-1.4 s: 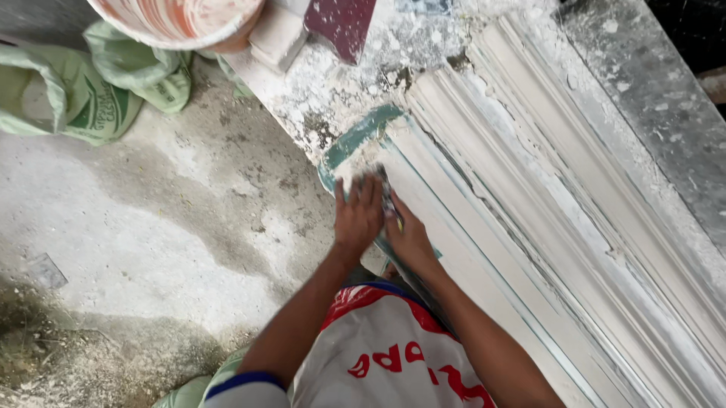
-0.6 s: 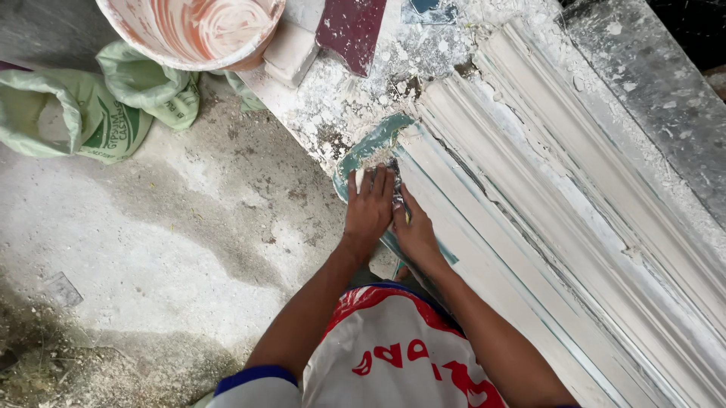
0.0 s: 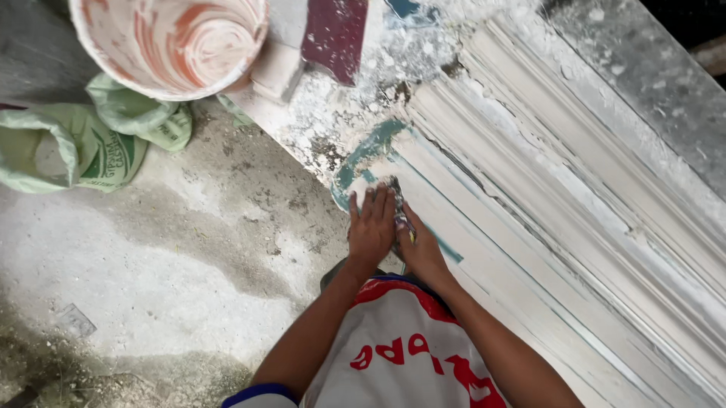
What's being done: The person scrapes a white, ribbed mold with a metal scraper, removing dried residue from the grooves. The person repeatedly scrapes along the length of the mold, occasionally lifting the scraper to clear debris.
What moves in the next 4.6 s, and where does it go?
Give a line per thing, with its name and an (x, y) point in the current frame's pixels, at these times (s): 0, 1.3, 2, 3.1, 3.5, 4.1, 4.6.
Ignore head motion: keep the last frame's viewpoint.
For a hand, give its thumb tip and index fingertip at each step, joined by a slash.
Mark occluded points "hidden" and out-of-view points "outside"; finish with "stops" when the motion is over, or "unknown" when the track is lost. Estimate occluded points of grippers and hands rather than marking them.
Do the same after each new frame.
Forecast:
metal scraper: (398, 207) (491, 273) (415, 226) (432, 233) (498, 300) (520, 310) (502, 295)
left hand: (399, 226)/(394, 197) (482, 284)/(500, 259) (382, 229)/(411, 244) (401, 236)/(423, 256) (468, 302)/(487, 318) (493, 310)/(507, 326) (477, 297)/(492, 312)
right hand: (403, 230)/(405, 205) (450, 355)/(446, 323) (495, 347)/(480, 345) (485, 345)/(473, 342) (482, 341)/(471, 341) stops

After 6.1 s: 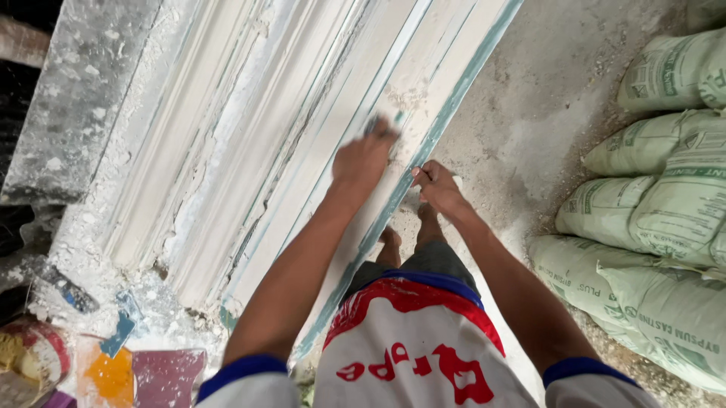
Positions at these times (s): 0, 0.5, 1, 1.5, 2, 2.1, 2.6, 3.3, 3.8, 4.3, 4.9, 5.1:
metal scraper: (375, 129) (406, 96) (383, 136) (397, 117) (415, 72) (406, 88) (413, 67) (445, 16) (438, 32) outside outside (460, 9)
left hand: (383, 162)/(397, 148) (412, 135)/(427, 108) (393, 171)/(407, 145) (398, 156)/(417, 124) (416, 109)/(434, 80) (411, 128)/(428, 92) (427, 96)/(440, 70) (456, 53)/(467, 28) (442, 70)/(458, 39) (465, 39)/(479, 9) outside (462, 52)/(475, 20)
right hand: (415, 174)/(418, 185) (415, 177)/(415, 184) (414, 175)/(415, 184) (497, 96)/(494, 101) (488, 52)/(484, 70) (486, 55)/(483, 72) (489, 60)/(488, 77) (486, 60)/(484, 78) outside outside/(529, 5) outside/(523, 12) outside/(520, 17)

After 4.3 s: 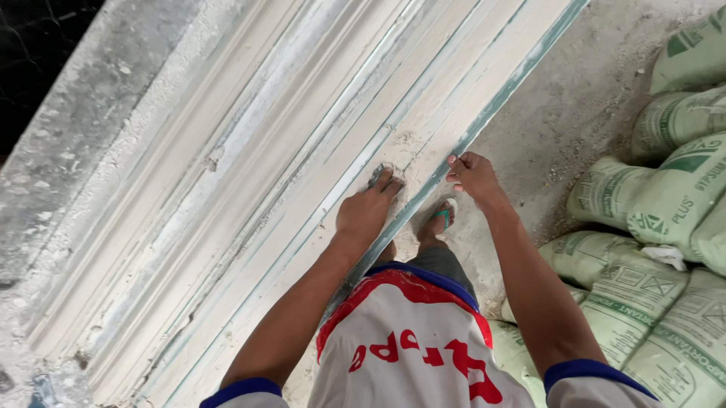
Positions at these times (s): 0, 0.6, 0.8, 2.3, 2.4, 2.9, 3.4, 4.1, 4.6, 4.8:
metal scraper: (382, 179) (409, 152) (378, 194) (487, 63) (498, 41) (455, 105) (489, 57) outside outside outside
left hand: (383, 214)/(399, 189) (410, 186)/(425, 171) (372, 234)/(390, 205) (484, 93)/(507, 75) (498, 69)/(513, 65) (452, 138)/(477, 112) (486, 94)/(508, 68) outside outside outside
right hand: (452, 162)/(454, 175) (450, 165)/(451, 176) (450, 167)/(448, 178) (450, 171)/(449, 180) (465, 161)/(464, 173) (556, 33)/(552, 44) (552, 37)/(547, 51) (555, 30)/(548, 49) (562, 45)/(559, 55) outside/(613, 8)

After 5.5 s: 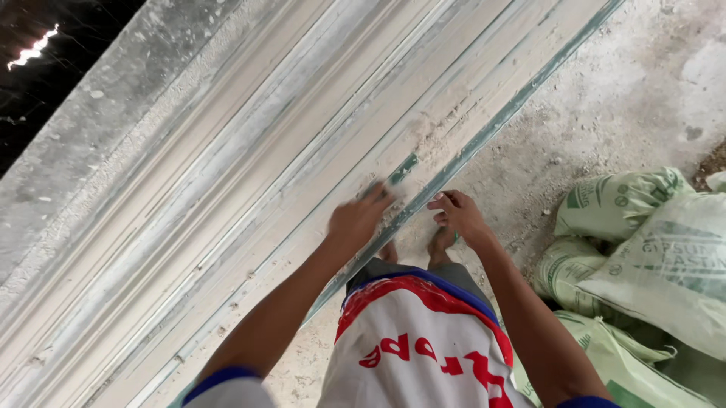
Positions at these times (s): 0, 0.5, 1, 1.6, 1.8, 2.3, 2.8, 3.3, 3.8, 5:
metal scraper: (377, 194) (423, 149) (349, 224) (461, 102) (401, 167) (444, 117) (533, 21) (548, 17) (519, 46) outside
left hand: (377, 225)/(396, 204) (419, 177)/(439, 158) (339, 263)/(364, 232) (455, 129)/(483, 104) (386, 202)/(420, 169) (434, 148)/(461, 123) (525, 50)/(545, 36) (538, 49)/(565, 25) (507, 75)/(540, 55) outside
right hand: (437, 198)/(438, 202) (437, 194)/(437, 198) (506, 205)/(503, 210) (601, 73)/(588, 84) (611, 52)/(595, 64) (569, 45)/(557, 68) (574, 44)/(563, 64) (568, 50)/(556, 69) (566, 52)/(555, 71) (570, 51)/(562, 68)

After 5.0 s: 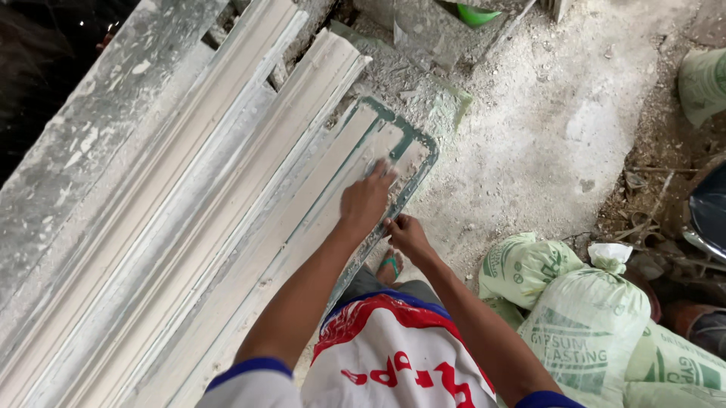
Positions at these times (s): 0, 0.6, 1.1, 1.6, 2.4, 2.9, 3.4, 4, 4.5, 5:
metal scraper: (381, 171) (288, 287) (257, 389) (239, 343) outside outside outside outside outside outside
left hand: (384, 196)/(394, 183) (305, 313)/(296, 282) outside/(268, 379) (251, 376)/(247, 340) outside outside outside outside outside outside
right hand: (388, 223)/(387, 234) (387, 220)/(389, 227) (446, 285)/(448, 286) (359, 333)/(366, 340) outside outside outside outside outside outside

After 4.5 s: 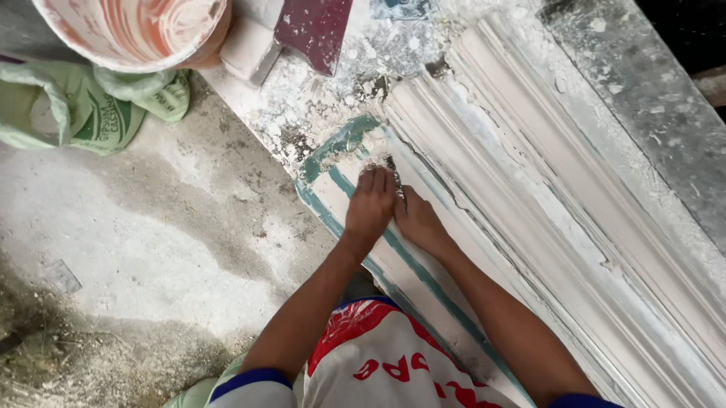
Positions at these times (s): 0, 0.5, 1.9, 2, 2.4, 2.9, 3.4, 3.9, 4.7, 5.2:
metal scraper: (392, 179) (395, 184) (435, 254) (442, 262) (468, 261) (372, 161) (374, 157) (393, 179) (442, 231) (449, 240)
left hand: (390, 194)/(391, 178) (395, 199)/(395, 186) (420, 277)/(437, 252) (432, 284)/(446, 262) (452, 282)/(478, 267) (333, 167)/(365, 182) (331, 150)/(356, 176) (355, 170)/(373, 197) (411, 224)/(420, 247) (418, 233)/(427, 255)
right hand: (399, 201)/(398, 201) (401, 208)/(401, 208) (436, 279)/(428, 272) (436, 296)/(436, 281) (419, 304)/(428, 274) (417, 340)/(413, 335) (444, 340)/(451, 380) (463, 337)/(444, 374) stops

